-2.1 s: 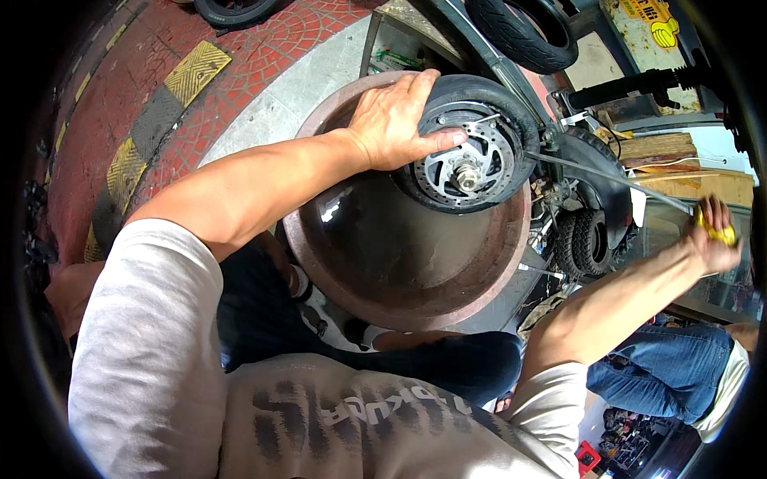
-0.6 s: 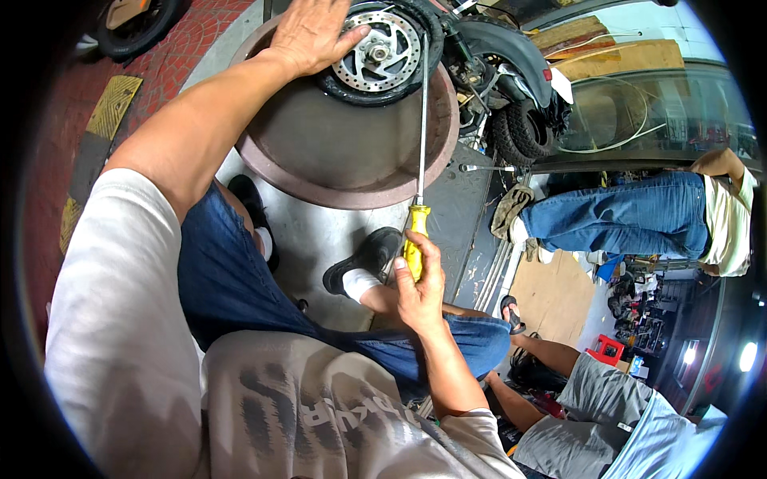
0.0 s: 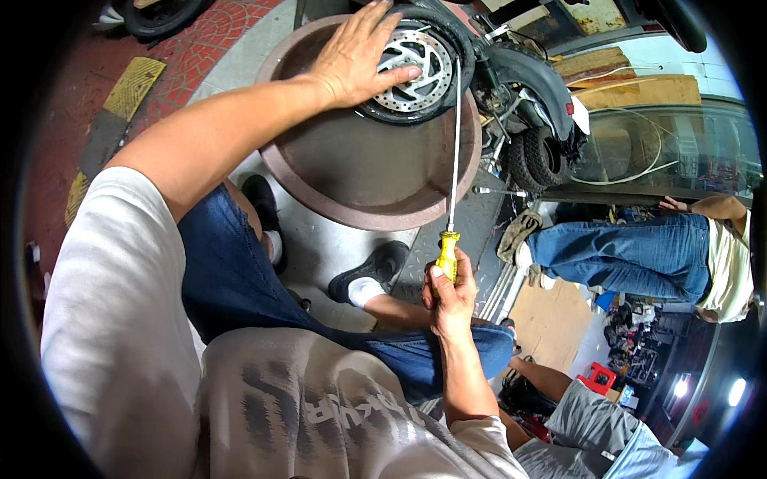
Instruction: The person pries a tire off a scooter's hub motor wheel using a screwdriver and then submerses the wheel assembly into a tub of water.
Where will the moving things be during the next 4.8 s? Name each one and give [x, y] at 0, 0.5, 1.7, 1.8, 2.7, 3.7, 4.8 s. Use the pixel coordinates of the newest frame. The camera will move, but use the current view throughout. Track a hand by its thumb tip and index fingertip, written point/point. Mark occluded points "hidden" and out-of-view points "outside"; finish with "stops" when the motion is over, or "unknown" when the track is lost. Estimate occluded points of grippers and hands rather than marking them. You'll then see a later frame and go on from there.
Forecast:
long yellow-handled screwdriver: [453, 186] [440, 183] [464, 177] [463, 177] [483, 174] [540, 202] [561, 139]
left hand: [416, 72]/[398, 11] [418, 83]/[373, 37] [421, 78]/[381, 37] [419, 78]/[380, 38] [421, 81]/[384, 32] [348, 39]/[321, 55] [365, 22]/[341, 41]
right hand: [433, 268]/[445, 245] [417, 262]/[430, 240] [451, 254]/[462, 240] [451, 254]/[462, 240] [484, 245]/[497, 234] [607, 304]/[581, 255] [700, 252]/[669, 238]

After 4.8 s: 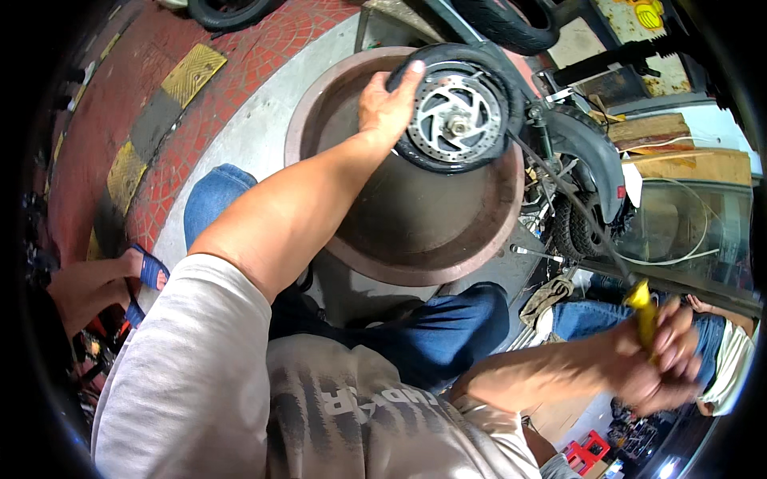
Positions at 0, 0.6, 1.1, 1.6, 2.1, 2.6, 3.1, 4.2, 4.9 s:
long yellow-handled screwdriver: [599, 235] [603, 175] [604, 192] [539, 229] [459, 274] [433, 255] [446, 259] [466, 283] [611, 367]
left hand: [419, 64]/[396, 78] [416, 60]/[403, 77] [420, 60]/[402, 76] [425, 60]/[398, 78] [428, 57]/[399, 75] [428, 58]/[397, 78] [423, 57]/[398, 78] [429, 60]/[405, 87] [494, 95]/[469, 51]
right hand: [701, 384]/[675, 366] [707, 210]/[691, 215] [712, 267]/[692, 263] [560, 417]/[561, 385] [398, 347]/[420, 345] [353, 322]/[403, 294] [399, 329]/[417, 298] [409, 361]/[424, 346] [658, 469]/[674, 443]

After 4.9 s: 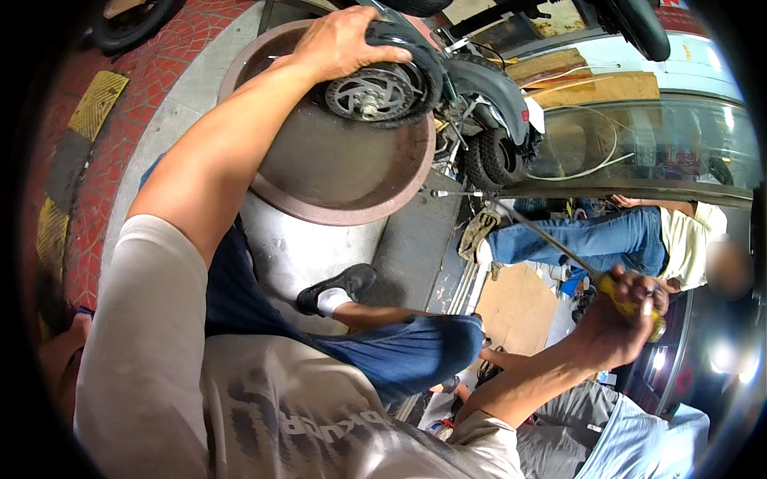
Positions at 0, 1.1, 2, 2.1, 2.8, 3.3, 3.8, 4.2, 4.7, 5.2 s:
long yellow-handled screwdriver: [568, 254] [546, 127] [492, 139] [489, 159] [452, 150] [485, 168] [522, 219] [572, 171] [555, 122] [571, 68]
left hand: [409, 57]/[382, 23] [408, 49]/[377, 27] [396, 37]/[367, 20] [400, 39]/[371, 19] [393, 35]/[370, 16] [384, 34]/[364, 19] [371, 51]/[368, 27] [389, 55]/[395, 21] [385, 47]/[387, 22] [390, 50]/[391, 27]
right hand: [654, 321]/[656, 297] [714, 277]/[684, 228] [588, 263]/[574, 231] [556, 273]/[552, 237] [476, 230]/[484, 222] [531, 246]/[539, 234] [640, 272]/[625, 259] [709, 283]/[692, 275] [717, 262]/[698, 248] [744, 162]/[701, 149]

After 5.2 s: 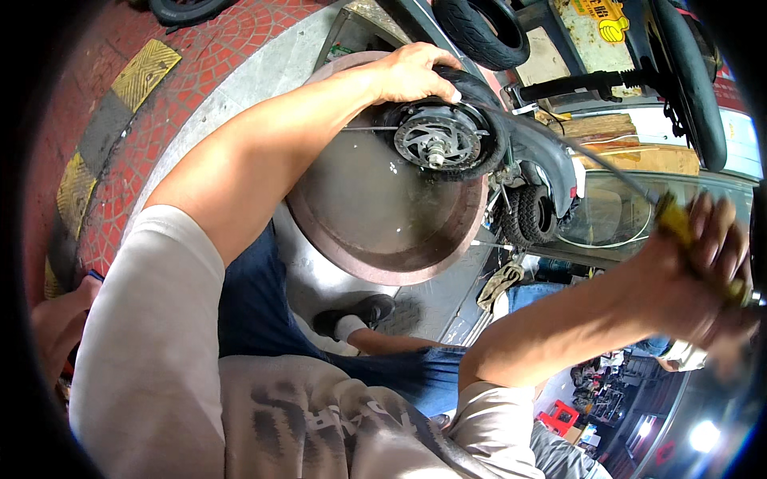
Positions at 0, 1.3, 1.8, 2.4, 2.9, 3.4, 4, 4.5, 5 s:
long yellow-handled screwdriver: [635, 187] [524, 188] [516, 181] [532, 191] [526, 196] [567, 210] [581, 226] [588, 258] [566, 245]
short metal tire lever: [369, 128] [369, 128] [369, 128] [419, 115] [353, 162] [391, 174] [493, 196] [458, 226] [431, 248]
left hand: [455, 101]/[459, 73] [449, 101]/[457, 68] [407, 114]/[420, 73] [401, 106]/[389, 87] [333, 115]/[335, 111] [359, 131]/[364, 125] [454, 187]/[452, 179] [440, 288]/[436, 288] [430, 95]/[455, 56]

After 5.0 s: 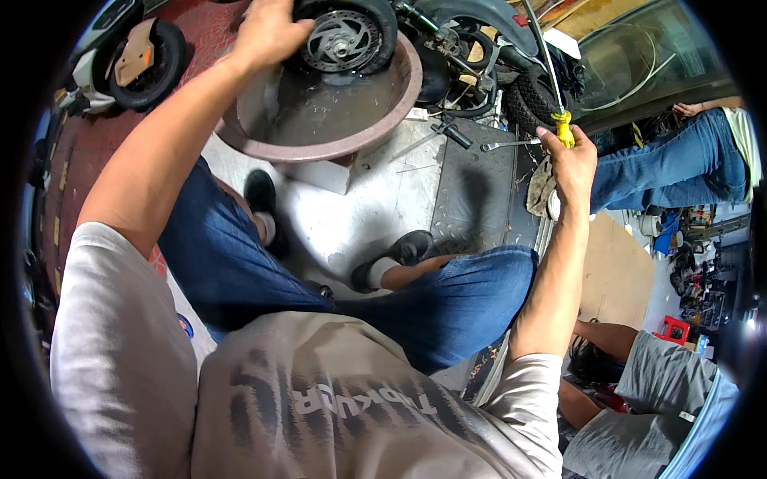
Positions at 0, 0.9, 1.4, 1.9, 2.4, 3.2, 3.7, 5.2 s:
scooter hub motor wheel with black tire and brake disc: [340, 34] [341, 45] [344, 49] [355, 55] [360, 59] [371, 57] [371, 61] [360, 52]
long yellow-handled screwdriver: [552, 77] [527, 41] [624, 17] [637, 102] [515, 31] [526, 6] outside [283, 16]
left hand: [308, 18]/outside [340, 20]/outside [330, 38]/[331, 3] [321, 55]/[336, 12] [323, 58]/[338, 18] [341, 40]/[349, 13] [332, 47]/[344, 21] [337, 34]/[339, 4]
right hand: [541, 133]/[554, 139] [527, 120]/[537, 121] [680, 161]/[661, 132] [731, 157]/[715, 144] outside outside unknown

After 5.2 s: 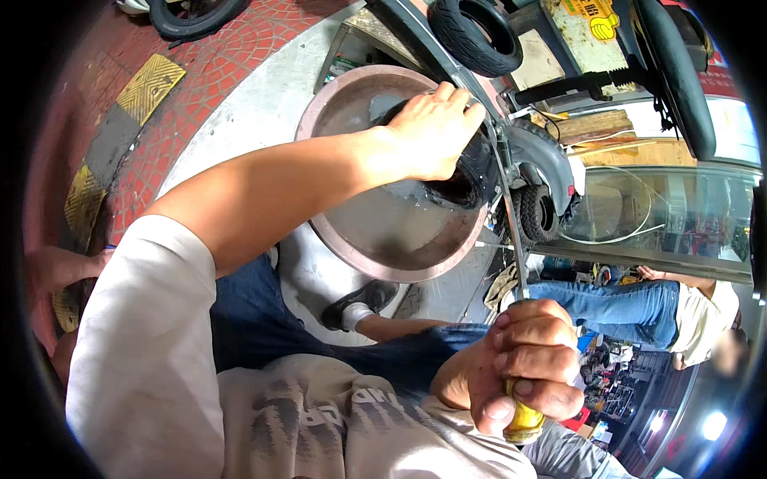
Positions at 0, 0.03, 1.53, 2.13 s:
long yellow-handled screwdriver: [521, 275] [524, 282] [511, 332] [510, 312]
left hand: [446, 142]/[466, 111] [448, 144]/[467, 112] [456, 174]/[457, 115] [507, 129]/[481, 114]
right hand: [483, 422]/[523, 388] [489, 422]/[528, 390] [586, 394]/[583, 378] [566, 359]/[564, 344]

